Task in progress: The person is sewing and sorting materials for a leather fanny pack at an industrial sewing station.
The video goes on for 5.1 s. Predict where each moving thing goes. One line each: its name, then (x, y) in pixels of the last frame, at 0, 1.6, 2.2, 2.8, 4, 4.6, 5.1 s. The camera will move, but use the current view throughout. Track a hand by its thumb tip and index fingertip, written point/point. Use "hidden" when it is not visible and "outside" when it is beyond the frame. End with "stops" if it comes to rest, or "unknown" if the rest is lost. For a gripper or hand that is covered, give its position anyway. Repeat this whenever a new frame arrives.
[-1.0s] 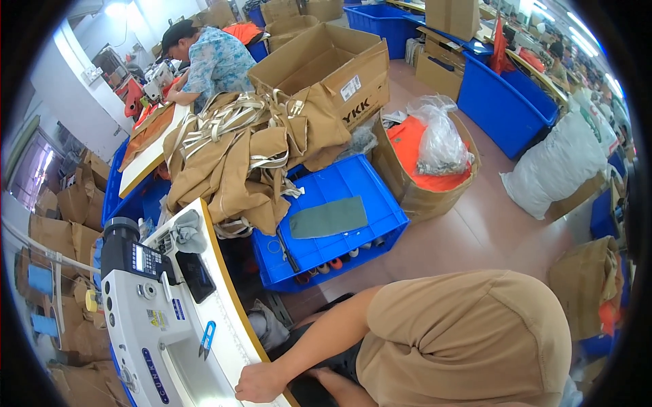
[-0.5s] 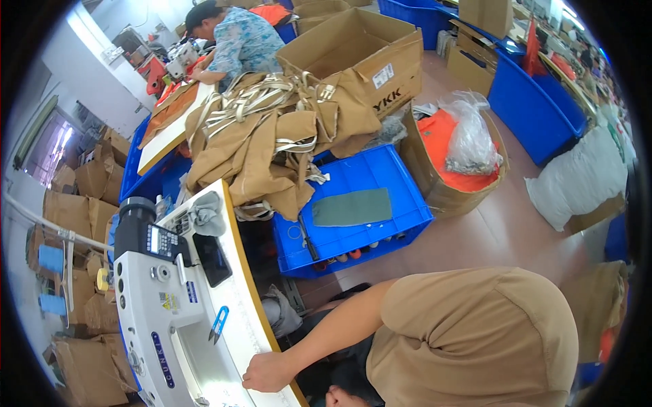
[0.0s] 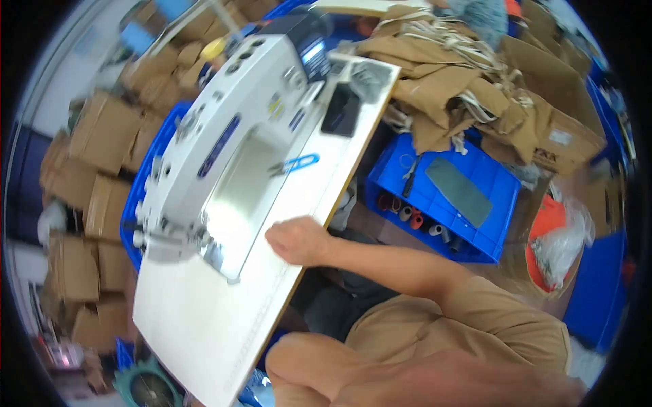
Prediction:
clear plastic bag of metal hardware: (560, 242) (560, 242) (560, 242) (567, 253) (569, 256) (563, 248) (563, 248)
right hand: (275, 248)/(281, 246) (263, 242)/(266, 240) (269, 243)/(273, 241) (533, 254)/(533, 254) (524, 246)/(521, 253) (459, 243)/(458, 241) (419, 264)/(417, 260)

